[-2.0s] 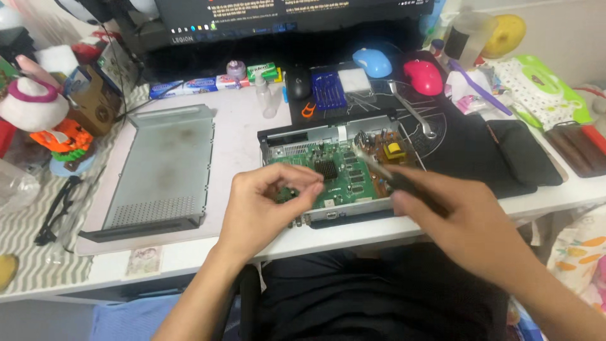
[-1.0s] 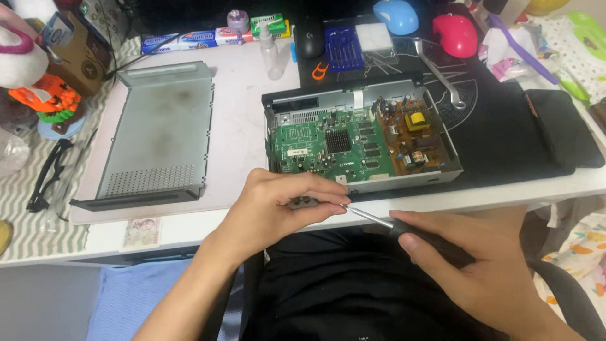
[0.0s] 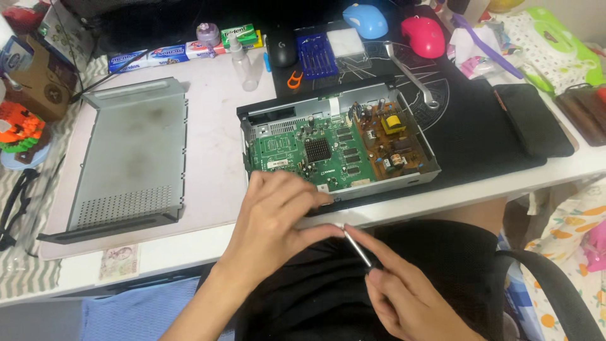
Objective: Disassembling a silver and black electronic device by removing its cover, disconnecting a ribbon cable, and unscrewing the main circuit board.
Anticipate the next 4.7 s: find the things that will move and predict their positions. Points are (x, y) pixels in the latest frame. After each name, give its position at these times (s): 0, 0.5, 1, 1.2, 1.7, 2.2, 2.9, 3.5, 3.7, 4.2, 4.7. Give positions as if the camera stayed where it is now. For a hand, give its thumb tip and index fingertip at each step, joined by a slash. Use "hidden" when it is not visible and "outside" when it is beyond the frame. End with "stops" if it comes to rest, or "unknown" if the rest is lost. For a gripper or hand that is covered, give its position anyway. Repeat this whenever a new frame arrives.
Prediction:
open silver and black device chassis with circuit boards: (337, 145) (335, 146) (332, 146) (333, 147) (332, 146) (335, 146) (340, 149) (335, 144) (324, 146) (327, 149) (328, 149)
black-handled screwdriver: (373, 268) (359, 246) (355, 246) (358, 243) (356, 246) (353, 248) (359, 246) (370, 237) (393, 228) (396, 224) (400, 234)
small metal screw: (343, 228) (339, 201) (337, 201) hidden hidden hidden hidden hidden hidden hidden hidden
left hand: (343, 232)/(328, 202) (340, 210)/(333, 192) (336, 205)/(328, 194) (334, 206)/(327, 194) (332, 204)/(328, 192) (336, 202)/(331, 190) (338, 206)/(335, 193) (343, 202)/(337, 193) (350, 197)/(350, 185) (359, 203)/(358, 189) (358, 203)/(359, 195)
right hand: (370, 272)/(343, 226) (358, 247)/(342, 202) (352, 241)/(339, 217) (346, 250)/(357, 238) (362, 233)/(339, 235) (362, 232)/(331, 244) (366, 235)/(338, 244) (364, 237)/(358, 227) (380, 238)/(385, 221) (397, 227)/(388, 216) (400, 214)/(380, 223)

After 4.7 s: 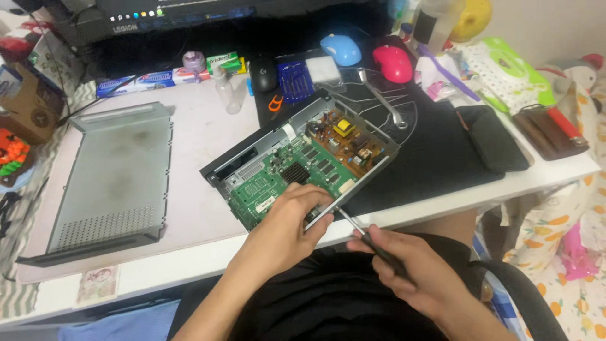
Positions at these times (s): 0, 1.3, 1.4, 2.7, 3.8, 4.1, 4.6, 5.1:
right hand: (372, 226)/(356, 236) (360, 244)/(362, 223) (357, 249)/(362, 229) (370, 227)/(351, 240) (374, 228)/(358, 241) (364, 247)/(370, 227) (375, 232)/(359, 245) (371, 230)/(356, 238)

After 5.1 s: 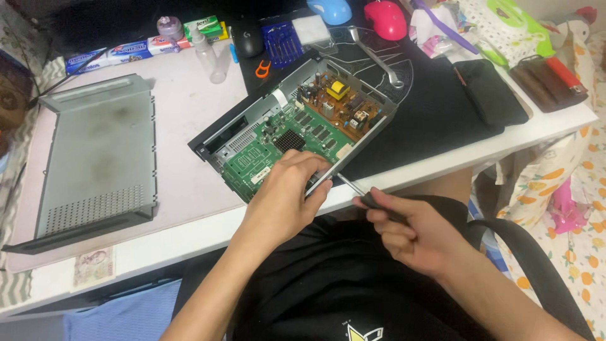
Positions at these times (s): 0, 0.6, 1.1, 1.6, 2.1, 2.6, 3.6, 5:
open silver and black device chassis with circuit boards: (297, 133) (299, 134) (300, 133) (301, 134) (302, 132) (300, 134) (282, 149) (287, 137)
black-handled screwdriver: (371, 201) (372, 205) (372, 204) (373, 201) (372, 198) (370, 201) (393, 166) (337, 123)
left hand: (324, 186)/(329, 173) (325, 188)/(332, 174) (332, 183)/(337, 177) (332, 185)/(338, 176) (323, 191)/(333, 171) (329, 189)/(334, 176) (305, 186)/(303, 170) (157, 187)/(153, 217)
right hand: (372, 194)/(356, 204) (369, 195)/(358, 201) (373, 189)/(362, 203) (374, 192)/(363, 200) (370, 198)/(362, 199) (361, 207)/(364, 192) (394, 180)/(374, 156) (342, 104)/(338, 125)

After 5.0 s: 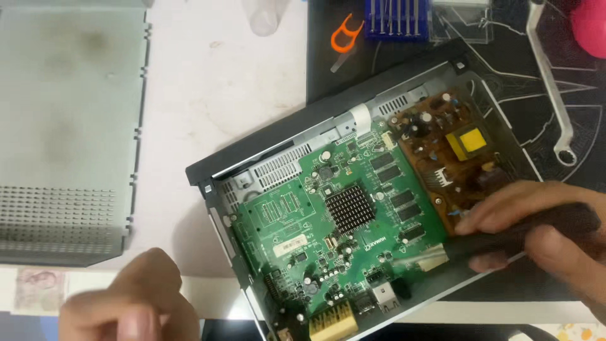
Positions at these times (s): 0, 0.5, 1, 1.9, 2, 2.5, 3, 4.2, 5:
open silver and black device chassis with circuit boards: (367, 201) (367, 201) (367, 201) (367, 201) (367, 201) (367, 201) (367, 201) (367, 201) (386, 197)
black-handled screwdriver: (492, 243) outside outside outside outside outside outside outside outside
left hand: (153, 313)/outside (167, 185)/(166, 190) (394, 13)/(401, 8) (487, 12)/outside (488, 13)/outside outside outside outside outside
right hand: (535, 233)/(484, 231) outside outside outside outside outside outside outside outside

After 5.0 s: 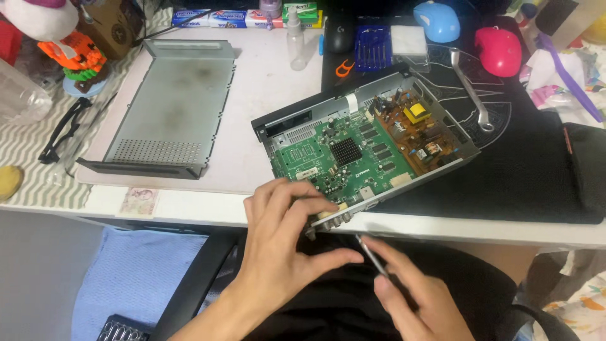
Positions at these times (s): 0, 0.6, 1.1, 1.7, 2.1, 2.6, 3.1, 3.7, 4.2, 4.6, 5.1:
open silver and black device chassis with circuit boards: (363, 147) (361, 147) (362, 148) (365, 149) (369, 152) (376, 154) (374, 156) (364, 149) (360, 146) stops
black-handled screwdriver: (391, 279) (384, 255) (381, 253) (383, 251) (390, 257) (424, 283) (410, 294) (366, 269) (375, 270) (367, 270) (362, 266)
small metal screw: (358, 238) (361, 215) (358, 212) (360, 216) (371, 227) hidden hidden (339, 227) (351, 230) (343, 235) (339, 231)
left hand: (361, 259)/(334, 209) (362, 224)/(351, 201) (356, 220)/(350, 204) (353, 224)/(350, 202) (342, 247)/(351, 190) (314, 223)/(319, 202) (314, 231)/(320, 200) (335, 218)/(319, 204) (330, 251)/(330, 212) (328, 251)/(331, 215) (340, 242)/(337, 219)
right hand: (377, 278)/(362, 239) (372, 253)/(363, 217) (372, 253)/(359, 216) (377, 249)/(360, 216) (383, 259)/(371, 228) (410, 295)/(409, 257) (400, 306)/(396, 270) (352, 264)/(343, 228) (360, 270)/(351, 229) (354, 270)/(345, 232) (351, 266)/(341, 227)

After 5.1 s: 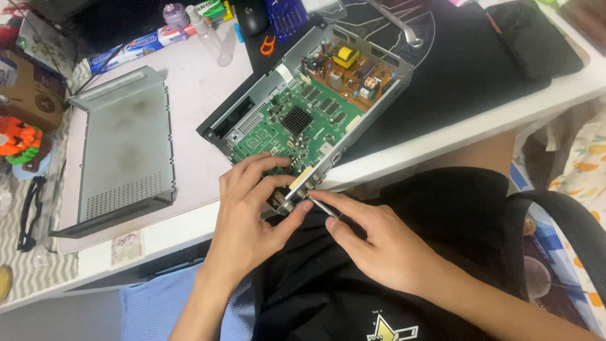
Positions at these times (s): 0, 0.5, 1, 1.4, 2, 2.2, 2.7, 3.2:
open silver and black device chassis with circuit boards: (309, 113) (302, 114) (301, 113) (300, 114) (302, 116) (301, 117) (294, 116) (293, 111)
right hand: (329, 222)/(310, 192) (327, 225)/(308, 195) (326, 226)/(308, 193) (323, 225)/(311, 197) (328, 229)/(330, 212) (334, 222)/(328, 204) (348, 233)/(336, 213) (349, 202)/(333, 217)

